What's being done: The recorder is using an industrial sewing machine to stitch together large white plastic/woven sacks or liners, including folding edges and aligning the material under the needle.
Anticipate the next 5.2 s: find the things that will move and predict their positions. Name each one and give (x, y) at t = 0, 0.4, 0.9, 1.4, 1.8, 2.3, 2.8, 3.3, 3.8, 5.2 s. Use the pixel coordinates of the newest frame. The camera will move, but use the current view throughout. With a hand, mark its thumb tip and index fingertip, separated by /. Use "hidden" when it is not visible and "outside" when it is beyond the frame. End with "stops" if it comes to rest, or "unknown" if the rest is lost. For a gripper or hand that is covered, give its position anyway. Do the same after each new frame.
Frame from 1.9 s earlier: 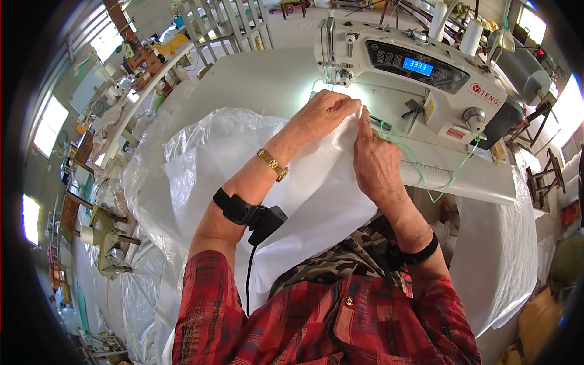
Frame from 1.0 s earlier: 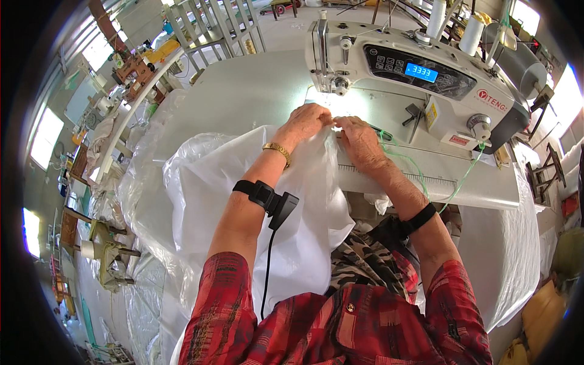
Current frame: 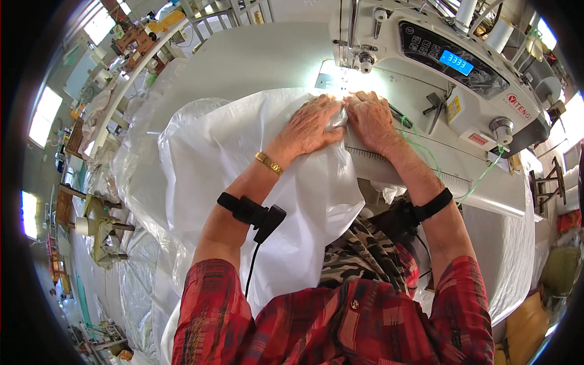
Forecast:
white woven sack with clear plastic liner: (260, 178) (261, 170) (263, 164) (260, 162) (260, 156) (263, 156) (284, 166) (265, 165) (262, 167) (265, 172)
left hand: (340, 131)/(338, 101) (334, 120)/(336, 102) (339, 113)/(336, 101) (338, 103)/(334, 101) (335, 103)/(335, 99) (334, 107)/(335, 103) (329, 95)/(326, 88) (266, 117)/(259, 95) (261, 95)/(266, 76) (269, 206)/(268, 199)
right hand: (349, 110)/(351, 103) (347, 106)/(346, 96) (350, 103)/(350, 98) (354, 84)/(358, 87) (357, 73)/(358, 80) (358, 75)/(358, 81) (338, 85)/(346, 88) (354, 190)/(344, 192) (346, 188)/(349, 197) (308, 177)/(307, 182)

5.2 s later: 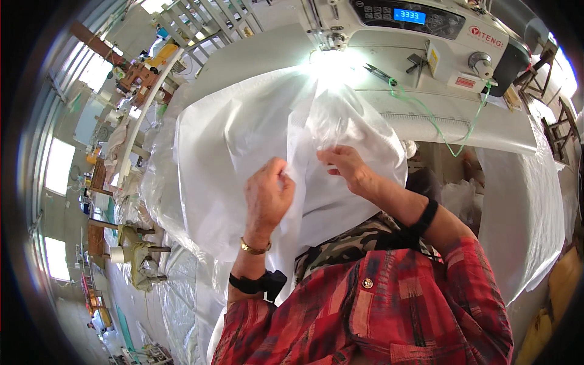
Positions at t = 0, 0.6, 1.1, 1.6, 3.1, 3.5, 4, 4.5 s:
white woven sack with clear plastic liner: (278, 151) (271, 166) (274, 173) (273, 164) (263, 174) (261, 176) (242, 146) (244, 155)
left hand: (285, 177)/(283, 170) (323, 187)/(321, 186) (325, 195)/(328, 197) (294, 184)/(293, 189) (341, 196)/(335, 196) (333, 196)/(337, 196) (272, 168)/(270, 171) (293, 201)/(292, 198)
right hand: (318, 151)/(319, 156) (333, 186)/(343, 190) (327, 222)/(334, 213) (330, 169)/(333, 150) (350, 209)/(364, 209) (333, 230)/(343, 224) (304, 171)/(303, 152) (275, 200)/(268, 192)

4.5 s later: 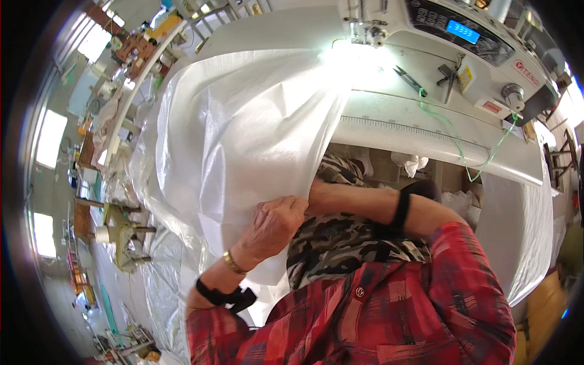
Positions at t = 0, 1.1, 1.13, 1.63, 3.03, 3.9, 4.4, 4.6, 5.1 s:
white woven sack with clear plastic liner: (246, 151) (254, 167) (254, 165) (256, 150) (264, 123) (261, 135) (259, 150) (257, 146) (294, 164)
left hand: (300, 211)/(300, 207) (317, 201)/(309, 189) (316, 200)/(309, 190) (305, 196)/(306, 188) (343, 127)/(339, 130) (305, 113)/(292, 92) (290, 104)/(282, 85) (291, 105)/(283, 86) (284, 114)/(281, 98)
right hand: (278, 203)/(270, 193) (339, 155)/(339, 146) (338, 155)/(339, 147) (339, 137)/(345, 126) (349, 104)/(354, 84) (364, 92)/(361, 73) (301, 187)/(310, 192) (293, 187)/(299, 195) (427, 201)/(431, 205)

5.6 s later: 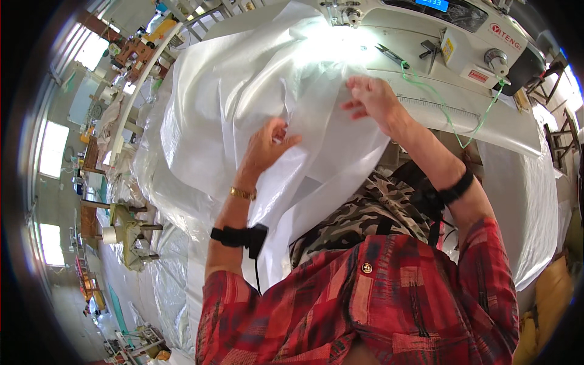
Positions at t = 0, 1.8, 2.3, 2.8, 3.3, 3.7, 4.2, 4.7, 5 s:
white woven sack with clear plastic liner: (274, 137) (263, 149) (267, 153) (263, 156) (261, 160) (257, 164) (258, 166) stops
left hand: (296, 137)/(284, 126) (298, 174)/(290, 170) (306, 169)/(313, 178) (312, 177)/(314, 183) (315, 184)/(300, 193) (319, 184)/(312, 190) (315, 183)/(309, 188) (315, 182)/(309, 186) (322, 184)/(323, 181)
right hand: (354, 92)/(346, 86) (327, 177)/(327, 185) (311, 200)/(319, 200) (323, 221)/(314, 214) (362, 200)/(347, 191) (338, 209)/(330, 191) (342, 192)/(346, 156) (348, 204)/(351, 196) (324, 212)/(323, 206)

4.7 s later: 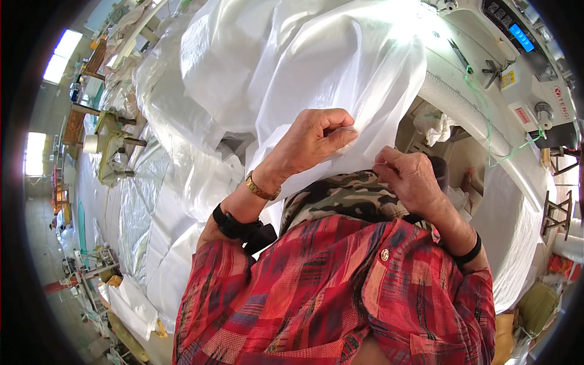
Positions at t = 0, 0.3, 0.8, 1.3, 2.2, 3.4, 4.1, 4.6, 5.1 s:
white woven sack with clear plastic liner: (297, 96) (296, 97) (299, 95) (317, 22) (290, 78) (285, 73) (282, 75) (285, 78) (295, 71)
left hand: (357, 135)/(347, 137) (362, 141)/(363, 137) (362, 137)/(347, 147) (376, 31)/(362, 34) (323, 135)/(328, 129) (337, 127)/(339, 103) (337, 122)/(338, 112) (329, 117)/(336, 105) (356, 135)/(369, 126)
right hand: (377, 172)/(381, 165) (355, 171)/(357, 164) (346, 181)/(340, 169) (298, 55)/(289, 51) (381, 71)/(382, 64) (389, 70)/(387, 60) (392, 65)/(390, 61) (389, 56)/(392, 53) (395, 51)/(400, 38)

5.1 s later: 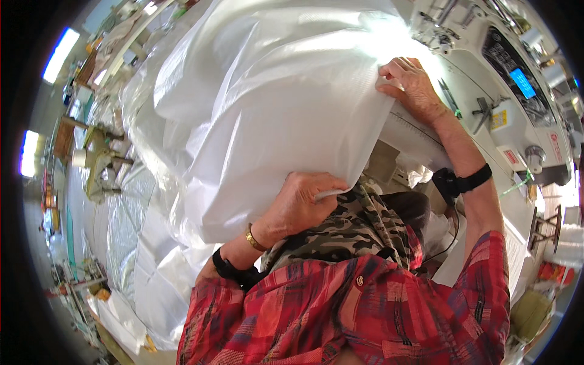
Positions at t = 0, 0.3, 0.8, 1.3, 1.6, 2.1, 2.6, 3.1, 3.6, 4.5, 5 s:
white woven sack with clear plastic liner: (269, 123) (280, 98) (287, 82) (283, 77) (274, 77) (272, 108) (275, 109) (309, 141) (327, 140) (334, 169) (332, 184)
left hand: (331, 195)/(344, 186) (339, 196)/(348, 192) (362, 149)/(355, 149) (391, 87)/(383, 89) (394, 69)/(387, 65) (308, 93)/(308, 62) (300, 77)/(308, 50) (302, 74)/(303, 52) (312, 80)/(302, 70) (332, 151)/(355, 131) (395, 105)/(363, 66)
right hand: (380, 94)/(386, 79) (382, 88)/(401, 79) (385, 85)/(402, 81) (400, 88)/(400, 76) (406, 87)/(404, 68) (406, 85)/(408, 74) (309, 193)/(307, 188) (449, 217)/(448, 217) (372, 153)/(360, 142) (359, 214)/(360, 220) (370, 155)/(379, 137)

